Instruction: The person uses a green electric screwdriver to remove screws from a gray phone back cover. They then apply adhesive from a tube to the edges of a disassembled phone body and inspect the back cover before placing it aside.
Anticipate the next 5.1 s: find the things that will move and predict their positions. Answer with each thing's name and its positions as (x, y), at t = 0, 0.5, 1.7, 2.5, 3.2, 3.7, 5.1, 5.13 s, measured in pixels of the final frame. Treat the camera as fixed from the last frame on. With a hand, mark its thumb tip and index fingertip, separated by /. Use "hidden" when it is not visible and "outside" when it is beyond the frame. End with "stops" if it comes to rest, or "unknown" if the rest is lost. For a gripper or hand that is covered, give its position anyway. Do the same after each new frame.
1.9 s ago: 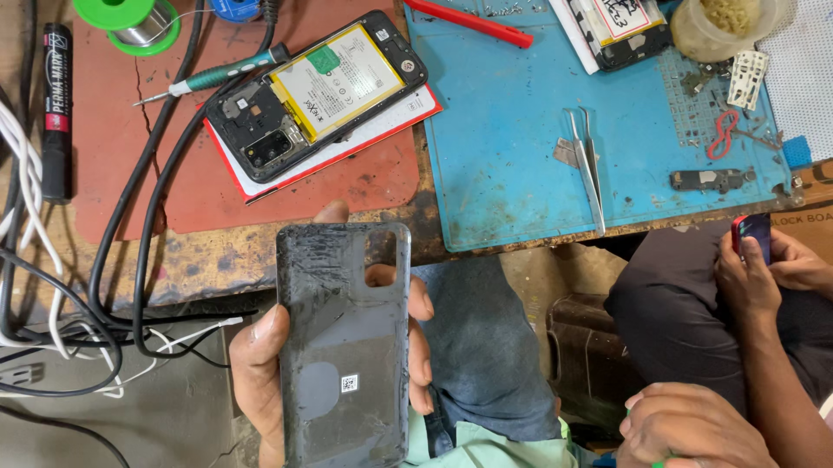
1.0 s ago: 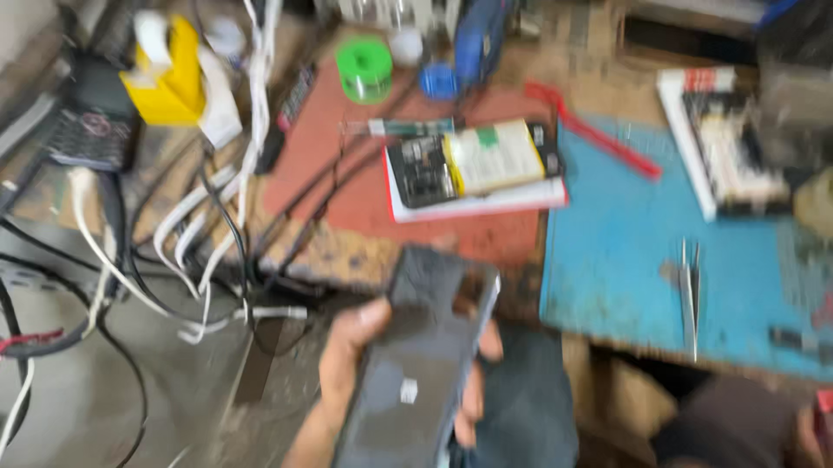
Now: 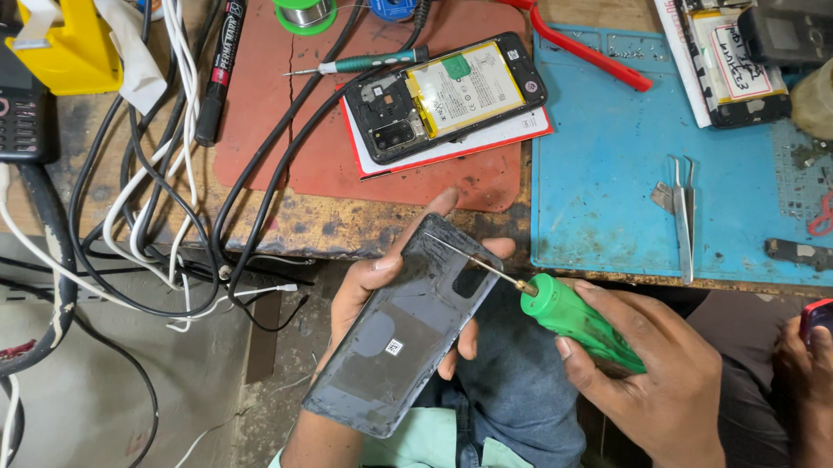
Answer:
gray phone back cover: (404, 325) (403, 324) (332, 327) (356, 280) (270, 103) (281, 131) (270, 131) (270, 132)
green electric screwdriver: (577, 321) (590, 322) (588, 323) (586, 242) (556, 267) (543, 310) (542, 302) (541, 302)
left hand: (387, 260)/(454, 192) (380, 268)/(454, 196) (313, 240)/(428, 216) (339, 196)/(469, 218) (200, 159)/(343, 90) (210, 172)/(360, 108) (223, 200)/(364, 117) (225, 200)/(364, 116)
right hand: (564, 340)/(589, 283) (570, 334)/(602, 280) (570, 346)/(598, 289) (506, 266)/(535, 232) (563, 294)/(554, 229) (529, 329)/(552, 267) (523, 317)/(554, 266) (522, 317)/(554, 265)

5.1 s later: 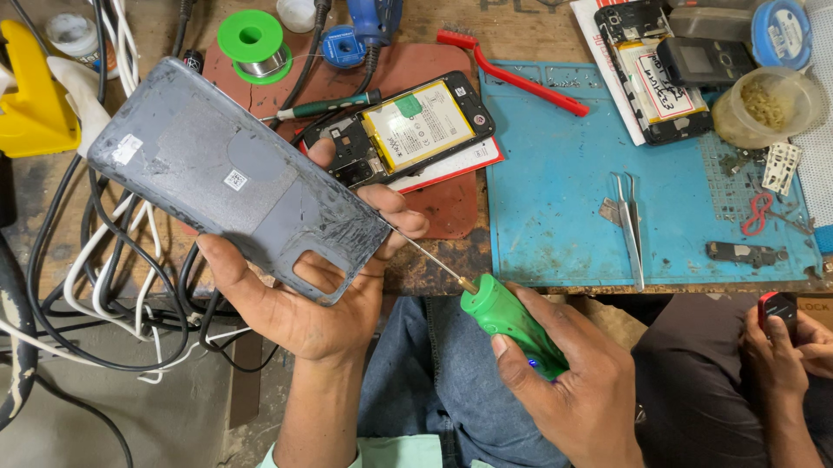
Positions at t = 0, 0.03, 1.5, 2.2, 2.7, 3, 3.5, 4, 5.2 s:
gray phone back cover: (239, 182) (239, 182) (230, 182) (229, 189) (225, 191) stops
green electric screwdriver: (510, 325) (509, 325) (506, 324) (495, 320) (491, 319) (494, 334) stops
left hand: (194, 249)/(329, 163) (196, 249)/(329, 162) (189, 252)/(269, 154) (188, 262)/(310, 166) (185, 261)/(306, 169) (182, 263)/(298, 166) stops
right hand: (493, 341)/(518, 289) (493, 341)/(518, 289) (489, 339)/(515, 287) (479, 337)/(507, 287) (475, 336)/(499, 287) (481, 353)/(494, 302) (477, 354)/(495, 307) (480, 354)/(498, 307) (484, 351)/(508, 304)

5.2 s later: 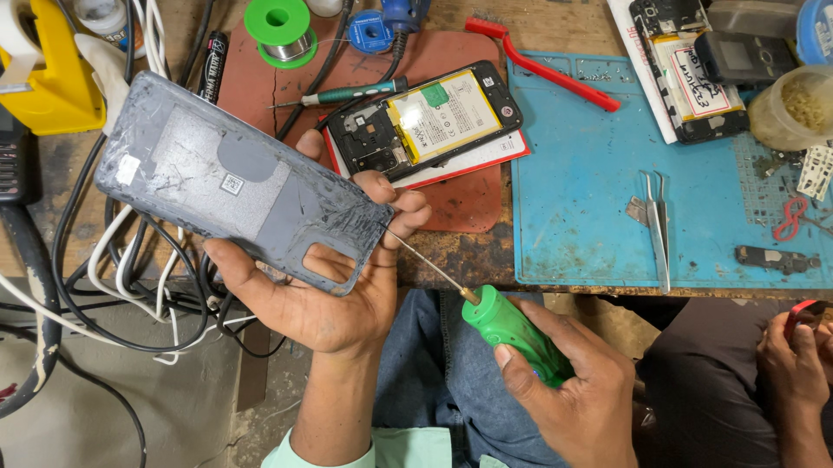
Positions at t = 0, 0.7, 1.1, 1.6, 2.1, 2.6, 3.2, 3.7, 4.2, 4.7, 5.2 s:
gray phone back cover: (243, 183) (233, 256) (236, 256) (240, 248) (271, 198) (286, 186) (288, 181) (276, 186) stops
green electric screwdriver: (513, 333) (483, 335) (484, 334) (486, 331) (507, 329) (513, 332) stops
left hand: (202, 250)/(318, 153) (270, 307)/(305, 183) (271, 306)/(312, 196) (265, 302)/(317, 197) (262, 251)/(363, 168) (268, 228)/(380, 171) (270, 227)/(388, 171) (271, 237)/(382, 172) (271, 236)/(379, 169) stops
right hand: (501, 349)/(527, 303) (477, 354)/(490, 310) (479, 354)/(496, 311) (480, 352)/(497, 306) (498, 348)/(510, 306) (504, 351)/(521, 308) stops

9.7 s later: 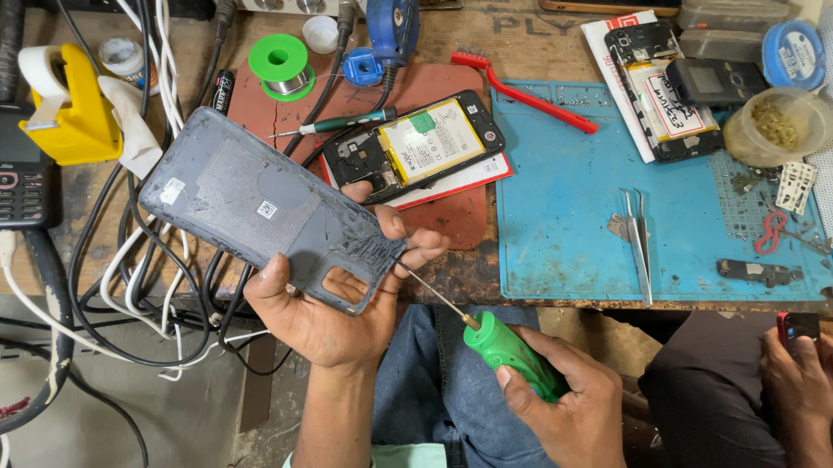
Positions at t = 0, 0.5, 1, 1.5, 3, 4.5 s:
gray phone back cover: (271, 212) (275, 211) (282, 207) stops
green electric screwdriver: (510, 354) (512, 351) (520, 343) (520, 341) stops
left hand: (267, 256)/(366, 189) (266, 255)/(370, 191) (278, 251)/(371, 181) (276, 252)/(369, 181) (277, 252)/(376, 184) (275, 254)/(388, 195)
right hand: (504, 371)/(518, 332) (507, 366)/(521, 328) (512, 359)/(532, 316) (513, 359)/(535, 316) (514, 358)/(537, 314) (508, 356)/(530, 313)

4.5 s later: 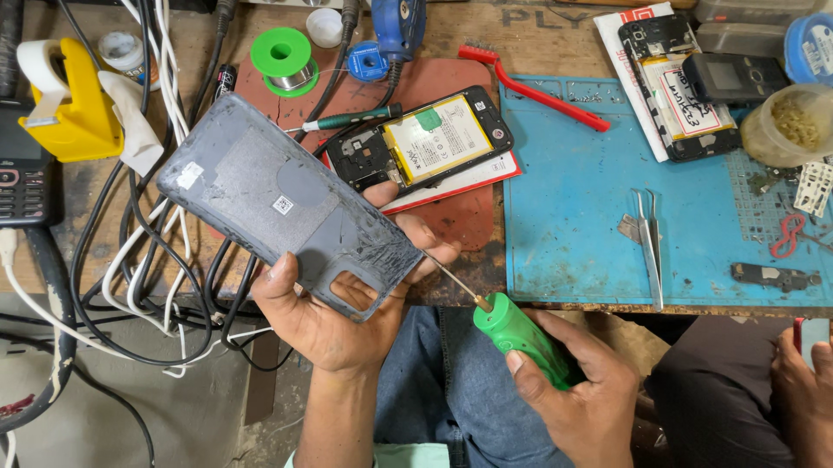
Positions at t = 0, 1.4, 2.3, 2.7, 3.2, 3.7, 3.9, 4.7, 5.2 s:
gray phone back cover: (289, 207) (285, 208) (289, 210) (291, 213) (289, 213) (296, 207) (289, 208) (309, 200) (305, 210)
green electric screwdriver: (521, 338) (515, 338) (514, 341) (515, 343) (520, 344) (537, 348) (540, 352) (537, 342) (522, 336)
left hand: (275, 256)/(391, 195) (272, 253)/(384, 192) (273, 256)/(378, 191) (275, 257)/(380, 190) (277, 255)/(385, 189) (283, 246)/(395, 182) (280, 253)/(391, 187) (299, 252)/(412, 199) (294, 259)/(403, 209)
right hand: (512, 357)/(535, 313) (511, 355)/(533, 316) (509, 357)/(533, 318) (512, 357)/(532, 320) (513, 361)/(541, 319) (530, 361)/(555, 320) (532, 366)/(556, 326) (530, 360)/(557, 317) (514, 351)/(537, 312)

